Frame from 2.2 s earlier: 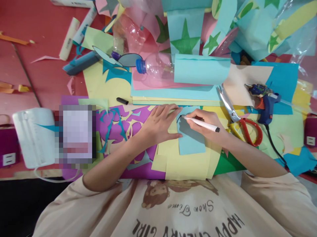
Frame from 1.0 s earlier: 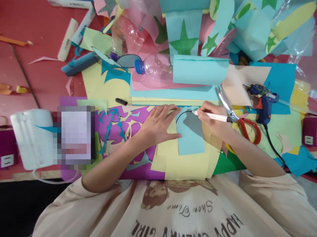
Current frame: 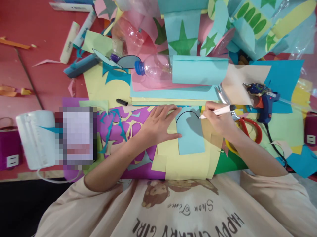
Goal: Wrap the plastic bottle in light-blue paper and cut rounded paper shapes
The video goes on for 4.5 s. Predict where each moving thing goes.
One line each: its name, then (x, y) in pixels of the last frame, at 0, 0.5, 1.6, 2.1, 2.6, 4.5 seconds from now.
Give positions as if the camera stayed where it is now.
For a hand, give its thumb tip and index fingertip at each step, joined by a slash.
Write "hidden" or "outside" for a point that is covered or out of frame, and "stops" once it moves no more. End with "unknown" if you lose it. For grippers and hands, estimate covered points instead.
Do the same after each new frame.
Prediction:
white marker pen: (218, 112) (217, 113) (222, 113) (224, 113) (210, 108) (120, 103)
black marker cap: (122, 102) (122, 102) (122, 102) (122, 102) (142, 102) (100, 91)
left hand: (180, 134)/(180, 110) (180, 134)/(180, 110) (180, 134)/(180, 110) (149, 108)/(157, 104) (143, 108)/(143, 104) (170, 111)/(169, 100)
right hand: (205, 112)/(215, 117) (204, 109)/(202, 115) (208, 114)/(210, 123) (207, 106)/(205, 115) (207, 103)/(200, 104) (194, 118)/(195, 110)

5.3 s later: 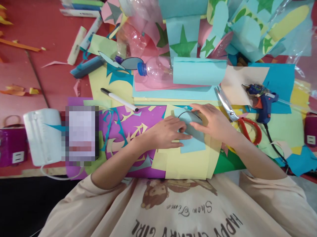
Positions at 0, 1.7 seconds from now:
folded light-blue paper piece: (191, 129) (179, 116)
left hand: (184, 144)/(190, 138) (179, 121)/(181, 123)
right hand: (192, 122)/(189, 107) (239, 135)/(243, 119)

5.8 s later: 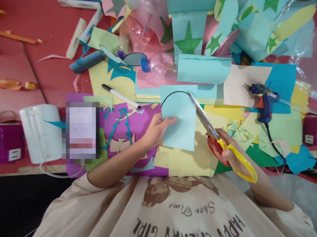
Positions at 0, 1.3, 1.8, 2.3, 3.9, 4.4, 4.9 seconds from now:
folded light-blue paper piece: (178, 117) (182, 124) (182, 125) (179, 125) (180, 104) (176, 106) (170, 118)
scissors with red and yellow handles: (217, 137) hidden hidden (217, 136) hidden (225, 135) (218, 137)
left hand: (177, 119)/(178, 120) (183, 122)/(179, 127) (184, 124)/(182, 128) (183, 123)/(180, 127) (150, 89)/(178, 105) (171, 114)/(171, 117) (168, 124)/(167, 129)

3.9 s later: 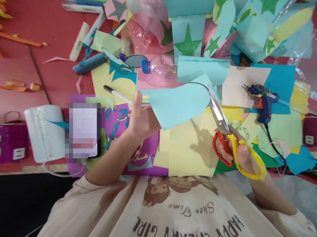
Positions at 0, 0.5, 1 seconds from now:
folded light-blue paper piece: (180, 104) (175, 107) (170, 118)
scissors with red and yellow handles: hidden (224, 135) (217, 137)
left hand: (150, 90)/(177, 106) (171, 115)/(171, 117) (168, 124)/(166, 129)

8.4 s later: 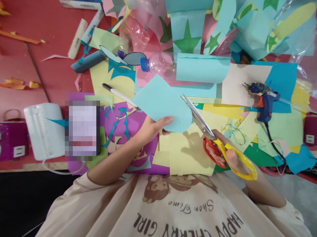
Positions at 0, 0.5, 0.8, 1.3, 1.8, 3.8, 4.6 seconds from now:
folded light-blue paper piece: (163, 105) (164, 103) (157, 97) (169, 109) (170, 119) (181, 109) (187, 112)
scissors with red and yellow handles: (212, 136) (212, 137) (217, 131) (217, 129) (219, 133) (239, 126) (236, 129)
left hand: (174, 119)/(168, 124) (174, 116)/(172, 116) (167, 109)/(164, 104) (173, 109)/(161, 93) (171, 106)/(155, 103) (177, 121)/(178, 102) (179, 129)/(182, 107)
right hand: (233, 151)/(204, 142) (223, 150)/(203, 140) (235, 140)/(207, 134) (239, 134)/(207, 136) (241, 138)/(208, 138) (234, 137)/(234, 128) (231, 142)/(229, 127)

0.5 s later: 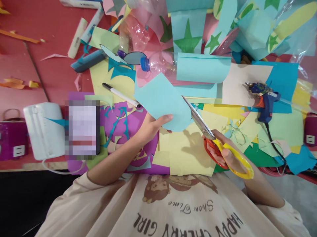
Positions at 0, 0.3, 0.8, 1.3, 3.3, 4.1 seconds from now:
folded light-blue paper piece: (164, 103) (157, 97) (170, 109) (170, 119) (181, 109) (188, 112)
scissors with red and yellow handles: (212, 137) (218, 131) (217, 129) (219, 133) (239, 126) (236, 129)
left hand: (174, 116)/(172, 116) (167, 109)/(164, 104) (173, 109)/(161, 93) (171, 105)/(155, 103) (177, 121)/(178, 102) (179, 129)/(182, 107)
right hand: (223, 150)/(203, 140) (235, 140)/(207, 134) (240, 134)/(207, 136) (241, 138)/(208, 138) (234, 137)/(234, 128) (231, 142)/(229, 127)

